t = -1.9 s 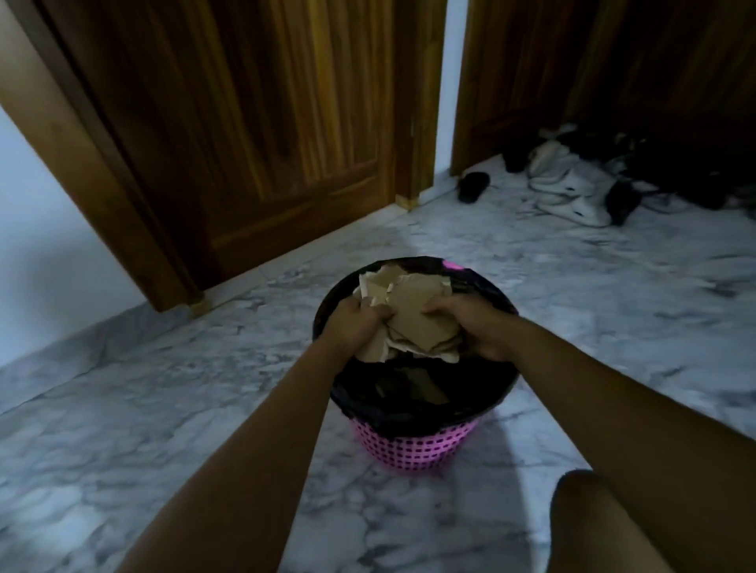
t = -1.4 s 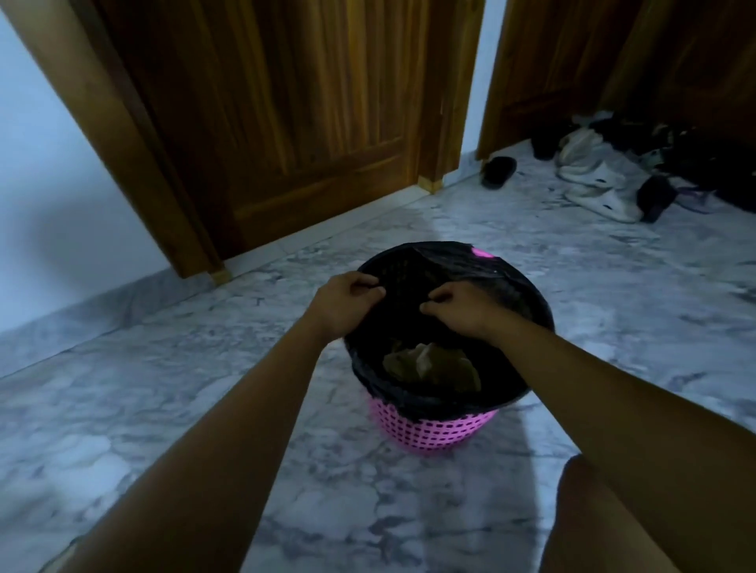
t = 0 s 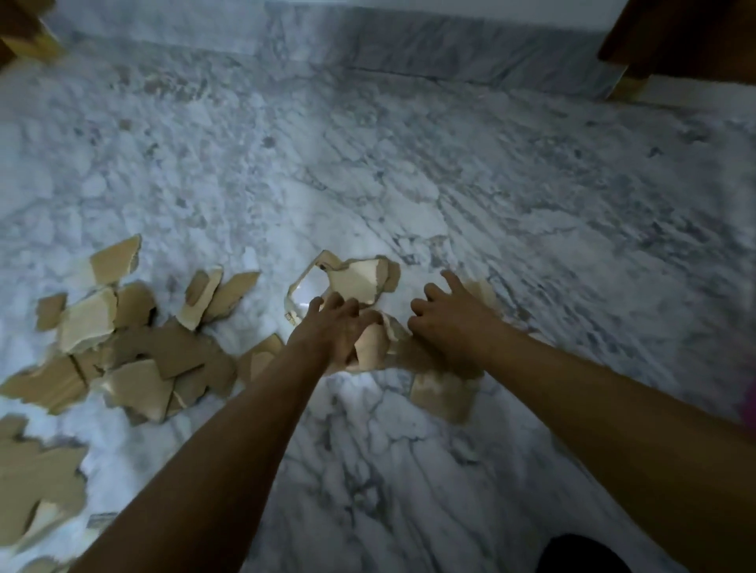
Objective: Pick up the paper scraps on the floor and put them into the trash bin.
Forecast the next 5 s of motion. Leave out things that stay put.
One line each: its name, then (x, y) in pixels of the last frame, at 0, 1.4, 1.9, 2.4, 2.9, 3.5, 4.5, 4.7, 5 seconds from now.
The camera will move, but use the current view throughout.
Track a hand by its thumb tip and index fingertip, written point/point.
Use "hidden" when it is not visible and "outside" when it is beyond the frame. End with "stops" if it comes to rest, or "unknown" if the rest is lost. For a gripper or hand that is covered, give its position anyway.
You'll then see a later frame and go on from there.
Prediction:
bunch of brown cardboard scraps: (443, 360) (455, 330) (435, 334) (357, 352) (364, 324) (346, 292) (424, 243) (656, 161) hidden
left hand: (357, 356)/(378, 309) (387, 375)/(375, 326) (325, 326)/(311, 320) (338, 380)/(326, 347) (278, 395)/(259, 377) (292, 400)/(264, 313) (374, 273)/(360, 238) (557, 186)/(543, 143) outside
right hand: (434, 330)/(421, 321) (448, 348)/(466, 314) (434, 355)/(455, 328) (371, 369)/(376, 338) (370, 349)/(364, 317) (351, 313)/(371, 263) (424, 230)/(450, 223) (660, 134)/(630, 163) outside

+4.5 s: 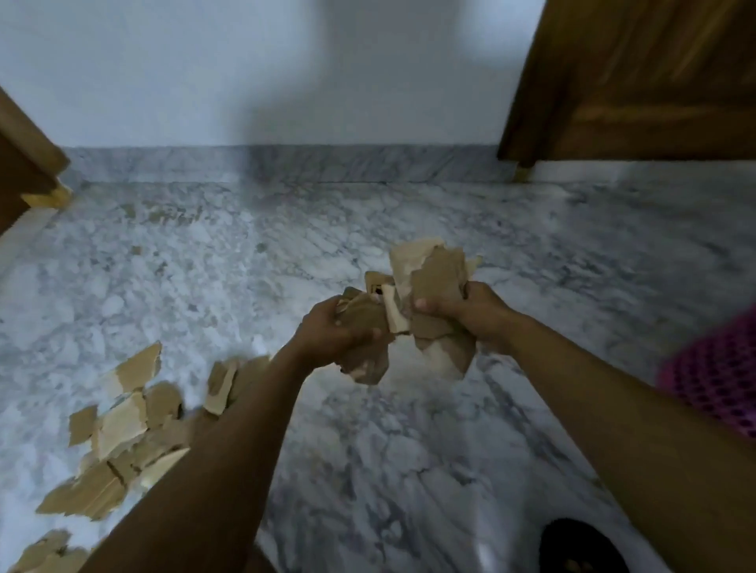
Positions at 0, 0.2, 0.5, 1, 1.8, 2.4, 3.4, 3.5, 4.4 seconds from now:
bunch of brown cardboard scraps: (413, 310) (529, 256) outside outside outside hidden hidden hidden hidden
cardboard scraps with white label: (230, 382) (230, 382) (230, 382) (230, 382) (230, 382) (230, 382) (227, 374) (232, 375) (252, 368)
handful of brown cardboard scraps: (159, 455) (159, 455) (159, 455) (159, 455) (159, 455) (159, 455) (197, 420) (201, 419) (190, 429)
left hand: (383, 334)/(367, 311) (486, 269)/(474, 243) outside outside outside (251, 252)/(255, 245) (198, 393)/(189, 401) (191, 396)/(185, 420) (219, 432)/(203, 447)
right hand: (412, 302)/(428, 292) (527, 242)/(528, 247) outside outside outside (296, 279)/(292, 265) (238, 370)/(236, 348) (250, 365)/(239, 348) (267, 365)/(257, 358)

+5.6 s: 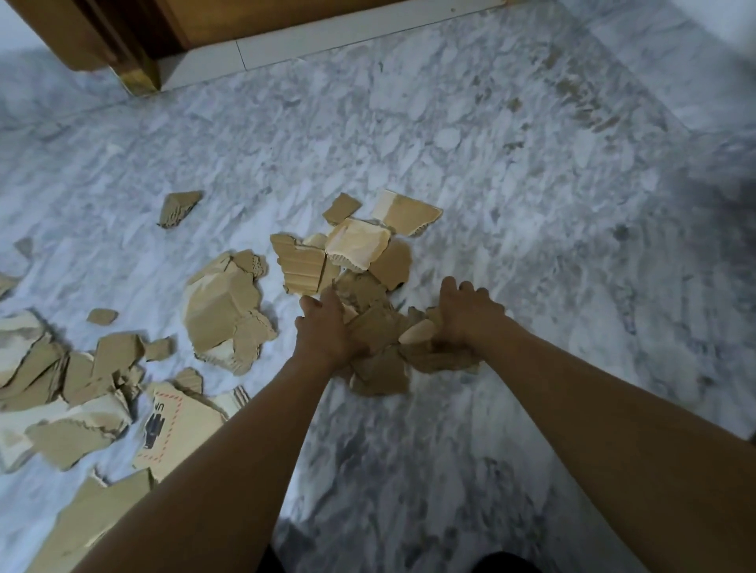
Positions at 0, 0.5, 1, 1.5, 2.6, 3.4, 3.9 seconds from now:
cardboard scraps with white label: (435, 343) (449, 341) (372, 347) (338, 351) (475, 339) (474, 334) (372, 279)
handful of brown cardboard scraps: (369, 337) (366, 330) (297, 284) (267, 321) (385, 270) (384, 263) (296, 230)
left hand: (374, 351)/(337, 305) (365, 349)/(328, 303) (289, 292)/(286, 283) (254, 323)/(258, 311) (407, 273)/(392, 258) (387, 259)/(371, 233) (289, 229)/(283, 216)
right hand: (429, 339)/(451, 290) (446, 347)/(464, 331) (388, 341)/(415, 327) (362, 379)/(318, 318) (465, 344)/(489, 296) (460, 343)/(470, 307) (372, 294)/(385, 254)

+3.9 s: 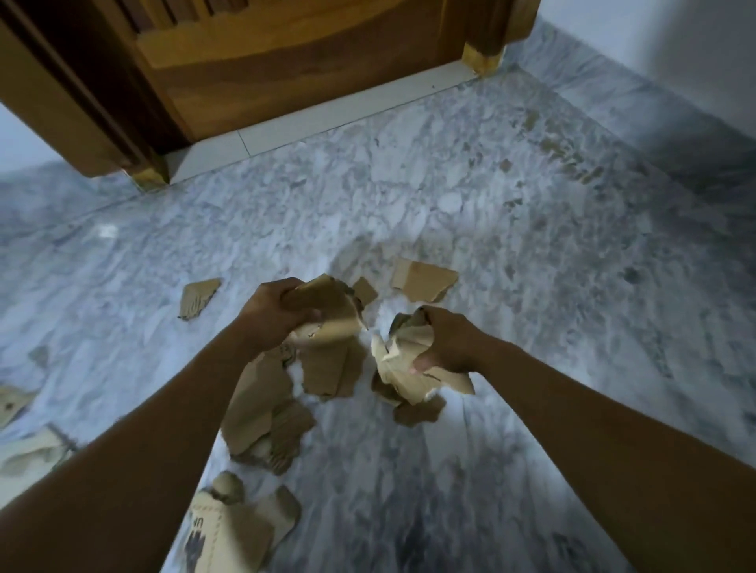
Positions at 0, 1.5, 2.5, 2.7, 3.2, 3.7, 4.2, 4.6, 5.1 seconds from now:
cardboard scraps with white label: (410, 360) (410, 288) (419, 403) (405, 424) (402, 420) (443, 472) (424, 492) (422, 470) (384, 446)
handful of brown cardboard scraps: (325, 317) (369, 310) (358, 358) (366, 356) (370, 355) (408, 318) (408, 317) (378, 322) (396, 331)
left hand: (320, 318)/(312, 305) (372, 325)/(354, 295) (336, 373)/(341, 337) (352, 382)/(344, 323) (351, 374)/(348, 341) (406, 317)/(415, 287) (395, 319)/(392, 302) (369, 334)/(366, 304) (388, 339)/(395, 298)
right hand: (408, 374)/(412, 327) (404, 308)/(429, 273) (447, 413)/(428, 366) (428, 460)/(415, 374) (414, 446)/(415, 391) (471, 489)/(451, 438) (441, 487)/(444, 457) (448, 499)/(441, 438) (409, 455)/(400, 407)

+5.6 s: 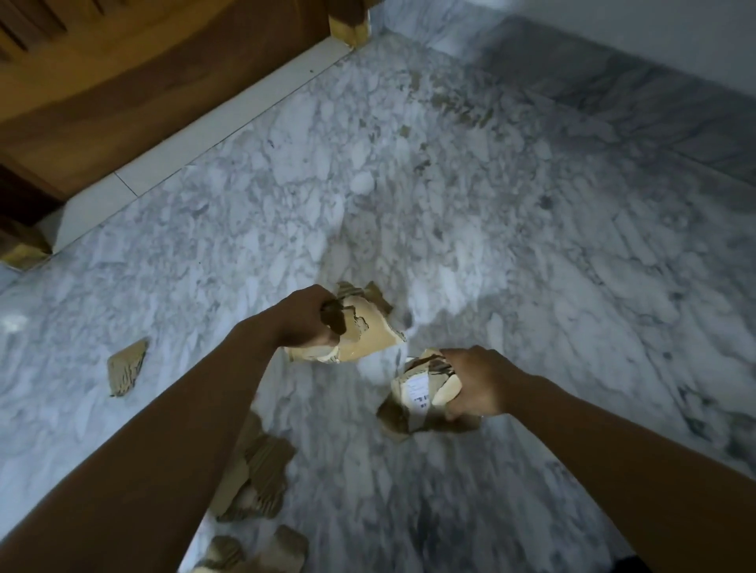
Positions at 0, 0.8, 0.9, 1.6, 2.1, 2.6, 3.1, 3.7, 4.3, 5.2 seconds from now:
cardboard scraps with white label: (423, 392) (444, 382) (467, 371) outside hidden hidden hidden hidden hidden hidden
handful of brown cardboard scraps: (354, 328) (381, 328) (387, 325) hidden hidden hidden hidden hidden hidden hidden
left hand: (334, 339)/(333, 316) (375, 334)/(370, 339) (383, 332)/(376, 337) outside unknown
right hand: (441, 420)/(432, 364) (458, 413)/(463, 362) (471, 397)/(480, 360) outside unknown

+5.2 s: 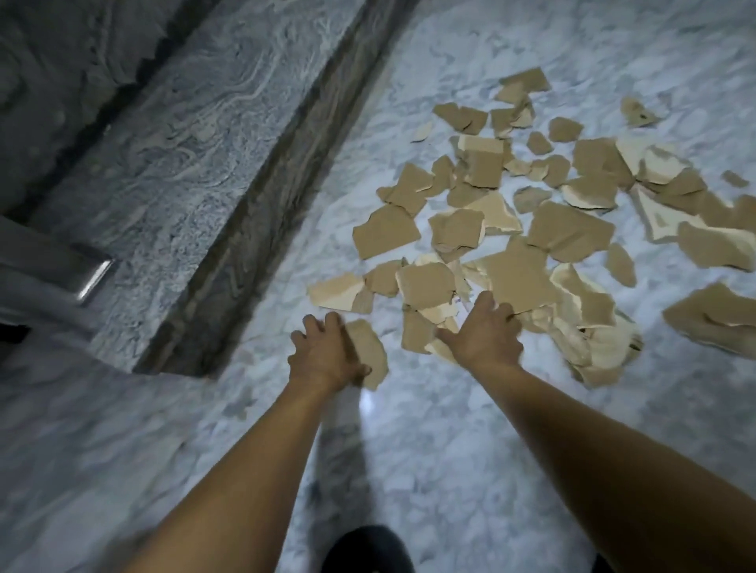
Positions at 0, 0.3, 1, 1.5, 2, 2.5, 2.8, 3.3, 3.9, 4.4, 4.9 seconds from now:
small bunch of cardboard scraps: (364, 352) (367, 355) (361, 304) (350, 317) (335, 319) (369, 305) (410, 294) (409, 301) (462, 307) (437, 290) (451, 330)
printed cardboard scraps with label: (461, 321) (471, 311) (447, 262) (471, 263) (466, 244) (480, 306) (459, 336) (458, 345) (545, 322) (548, 268) (476, 275)
left hand: (371, 373)/(336, 327) (370, 370)/(344, 348) (357, 311)/(342, 294) (341, 327)/(332, 299) (327, 303)/(317, 305) (358, 285)/(348, 292) (418, 296)/(399, 274) (400, 308)/(388, 293) (457, 322)/(444, 283) (440, 285)/(424, 265) (446, 341)/(436, 295)
right hand: (433, 331)/(483, 306) (440, 340)/(479, 315) (477, 296)/(492, 248) (517, 270)/(503, 247) (507, 265)/(516, 245) (504, 331)/(516, 299) (490, 362)/(483, 307) (488, 372)/(489, 338) (559, 360)/(570, 337) (548, 302)/(566, 285) (483, 305)/(498, 264)

